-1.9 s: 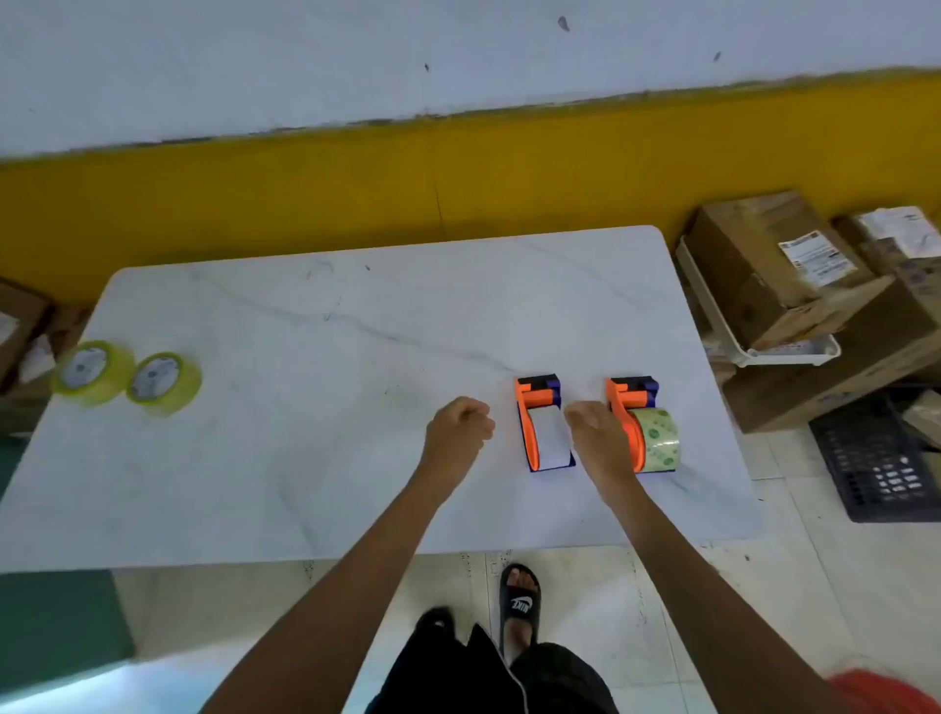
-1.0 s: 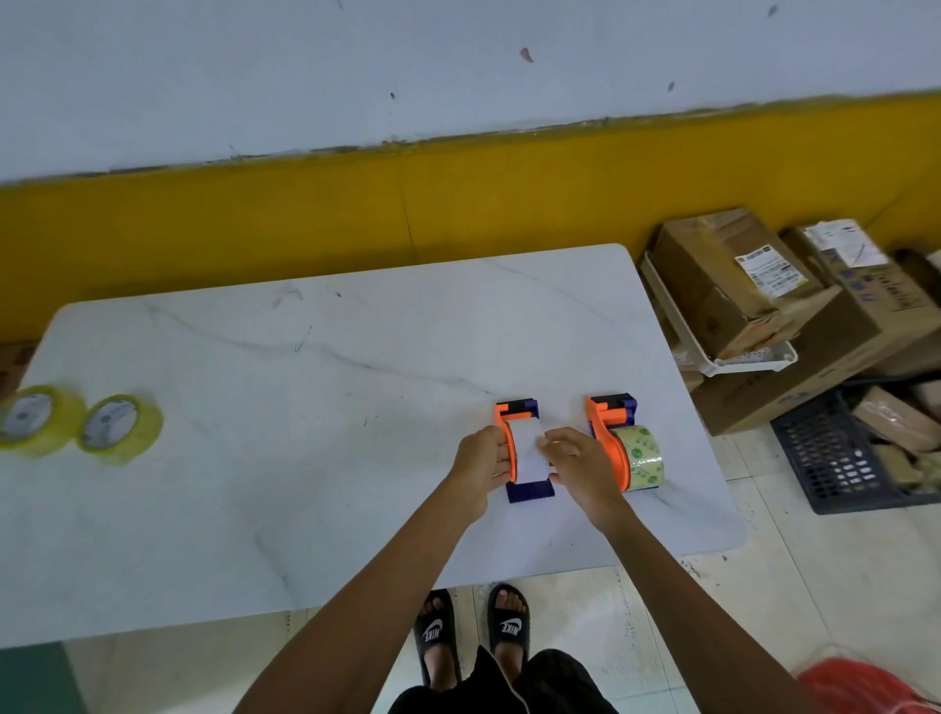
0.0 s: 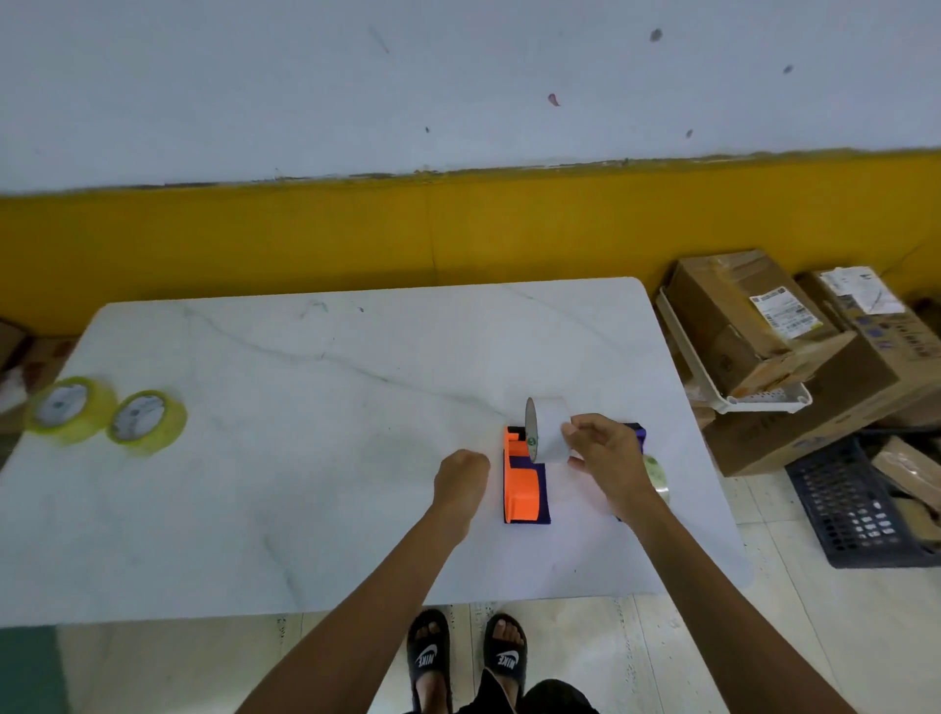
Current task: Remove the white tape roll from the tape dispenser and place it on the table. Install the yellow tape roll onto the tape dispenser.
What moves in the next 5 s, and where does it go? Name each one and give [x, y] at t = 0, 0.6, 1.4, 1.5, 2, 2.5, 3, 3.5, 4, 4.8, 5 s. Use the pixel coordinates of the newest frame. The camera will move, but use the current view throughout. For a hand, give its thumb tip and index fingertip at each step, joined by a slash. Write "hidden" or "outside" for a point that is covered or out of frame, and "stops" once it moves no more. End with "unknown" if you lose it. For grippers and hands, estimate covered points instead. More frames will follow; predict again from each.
white tape roll: [547, 430] [224, 453] [36, 447] [65, 424] [167, 381] [202, 364] [246, 383] [228, 383] stops
yellow tape roll: [147, 421] [147, 421] [147, 421] [147, 421] [147, 421] [147, 421] [147, 421] [159, 421] [135, 363] [380, 455] [454, 496]
left hand: [480, 469]/[488, 476] [196, 465]/[208, 460] outside/[3, 450] [33, 430]/[35, 425] [133, 378]/[142, 378] [191, 377]/[187, 389] [190, 406]/[214, 383] [84, 476]/[123, 450] [101, 356]/[108, 363] [350, 458]/[365, 455] [433, 508]/[448, 500]
right hand: [565, 427]/[565, 430] [229, 444]/[232, 451] [14, 440]/[22, 449] [46, 415]/[54, 422] [151, 369]/[157, 377] [226, 383]/[225, 385] [257, 399]/[253, 401] [225, 409]/[223, 414] [138, 350]/[144, 358] [348, 465]/[360, 465] [437, 510]/[442, 511]

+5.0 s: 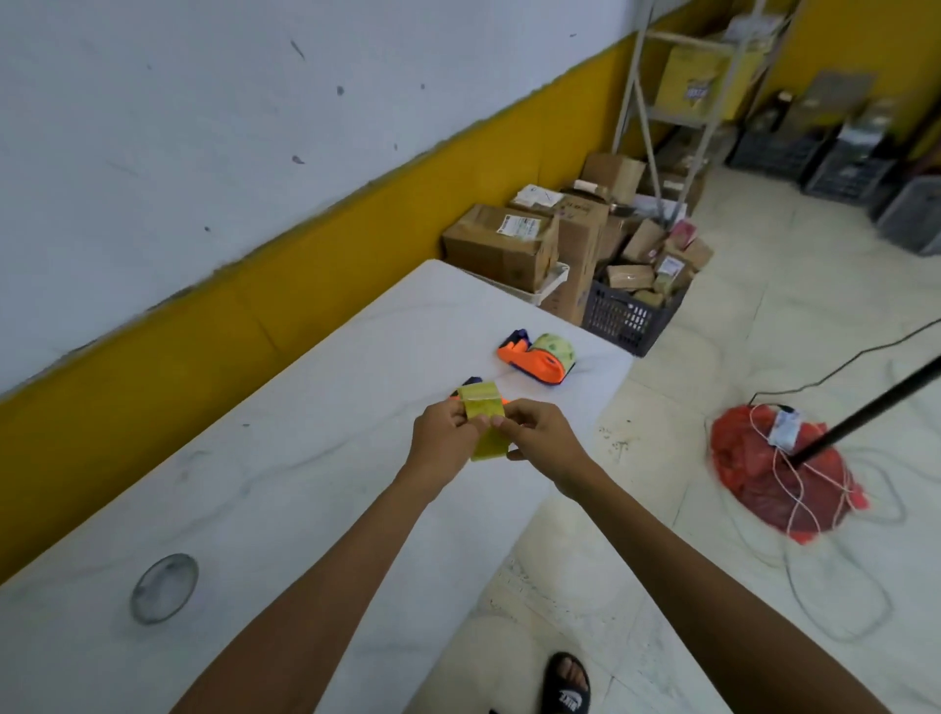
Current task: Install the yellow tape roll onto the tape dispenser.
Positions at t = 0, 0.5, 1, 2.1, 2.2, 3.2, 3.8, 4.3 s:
yellow tape roll: [484, 420] [547, 373] [520, 368] [505, 391] [503, 392] [488, 389] [485, 406] [463, 399]
orange and blue tape dispenser: [468, 386] [468, 386] [489, 407] [483, 390] [481, 390] [478, 389] [484, 399] [460, 383]
left hand: [491, 415]/[490, 411] [540, 378]/[544, 374] [488, 404]/[494, 410] [482, 381]/[476, 396] [478, 374]/[476, 396] [496, 367]/[479, 406] [507, 401]/[475, 424] [480, 408]/[455, 412]
right hand: [493, 416]/[492, 423] [555, 369]/[544, 372] [526, 365]/[520, 369] [481, 374]/[483, 382] [477, 374]/[479, 383] [469, 376]/[474, 367] [458, 339]/[457, 342] [460, 322]/[460, 325]

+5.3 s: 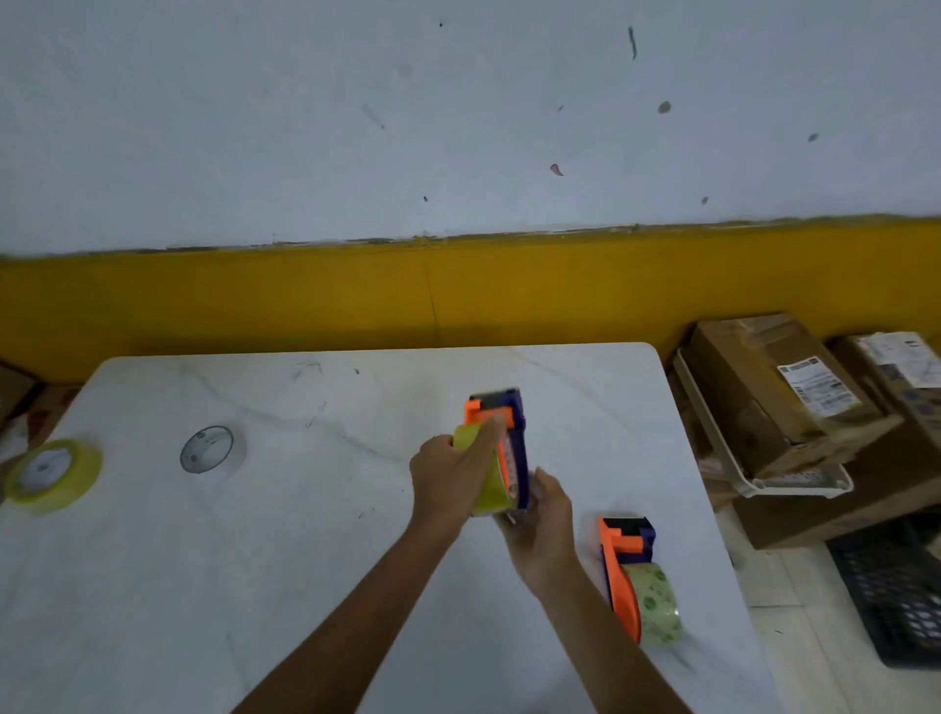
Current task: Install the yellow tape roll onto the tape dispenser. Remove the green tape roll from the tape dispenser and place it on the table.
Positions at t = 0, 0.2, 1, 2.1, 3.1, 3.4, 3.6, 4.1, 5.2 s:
green patterned tape roll: [653, 602] [653, 602] [653, 602] [662, 582] [512, 491] [244, 643] outside outside [99, 461]
yellow tape roll: [485, 471] [500, 530] [508, 562] [499, 558] stops
orange and blue tape dispenser: [501, 440] [504, 509] [507, 527] stops
orange and blue tape dispenser: [625, 567] [625, 567] [625, 567] [644, 573] [623, 577] stops
left hand: [490, 415]/[482, 457] [506, 470]/[491, 513] [525, 513]/[488, 536] [636, 552]/[650, 561] [474, 484]/[489, 496] [224, 631]/[226, 612] outside outside [82, 502]/[109, 468]
right hand: [525, 471]/[509, 472] [530, 533]/[505, 537] [573, 552]/[566, 558] [674, 559]/[667, 553] [526, 466]/[521, 451] [264, 602]/[253, 581] outside/[58, 709] outside [84, 495]/[87, 496]

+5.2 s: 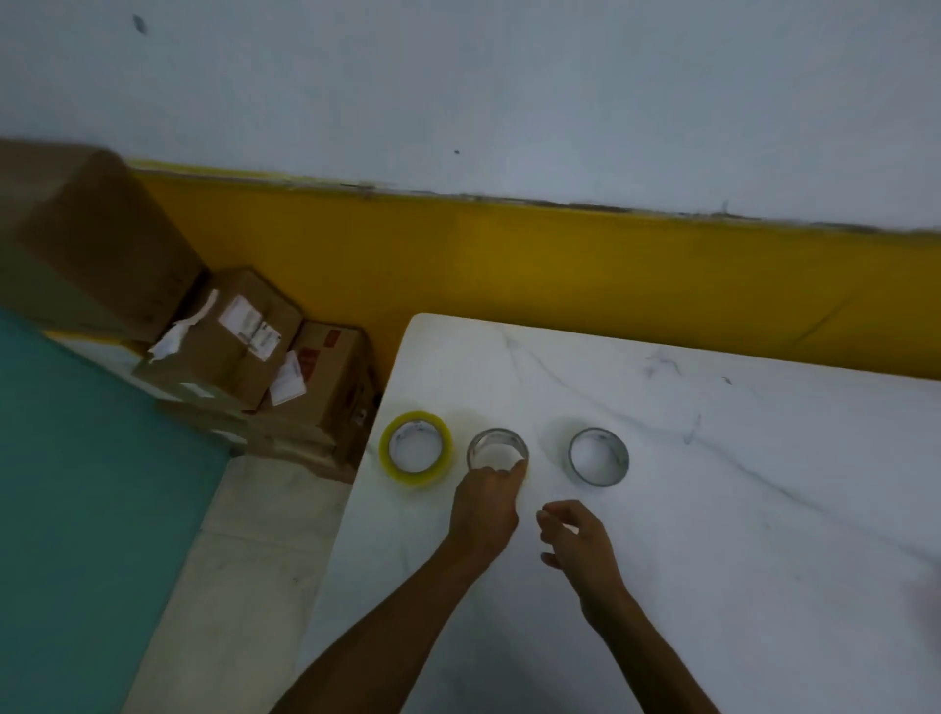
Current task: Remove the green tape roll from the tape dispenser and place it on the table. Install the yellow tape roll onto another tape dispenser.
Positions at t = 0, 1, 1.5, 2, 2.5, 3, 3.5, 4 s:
yellow tape roll: [416, 448] [413, 441] [550, 470] outside outside outside outside outside
left hand: [504, 507]/[519, 468] [415, 484]/[424, 469] [546, 455]/[556, 455] outside outside outside outside outside
right hand: [541, 510]/[538, 510] [526, 465]/[519, 466] [552, 471]/[574, 454] outside outside outside outside outside

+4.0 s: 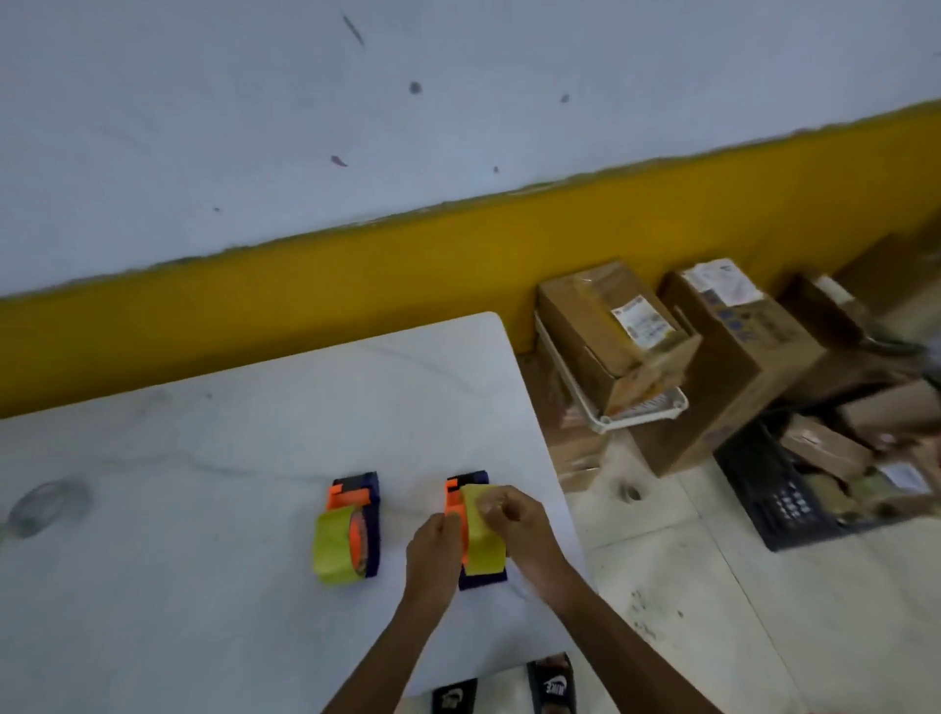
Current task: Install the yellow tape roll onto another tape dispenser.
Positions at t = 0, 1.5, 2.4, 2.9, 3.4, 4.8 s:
yellow tape roll: [482, 529] [459, 539] [446, 550] [423, 479] [401, 395] [451, 526]
orange and blue tape dispenser: [469, 518] [473, 521] [468, 535] [468, 463] [465, 349] [459, 494]
left hand: [450, 519]/[459, 540] [471, 513]/[437, 555] [467, 579]/[430, 554] [411, 514]/[410, 480] [416, 422]/[401, 390] [446, 458]/[417, 485]
right hand: [484, 505]/[478, 507] [482, 486]/[485, 496] [512, 417]/[515, 424] [525, 422]/[525, 423] [462, 381]/[441, 372] [490, 444]/[491, 456]

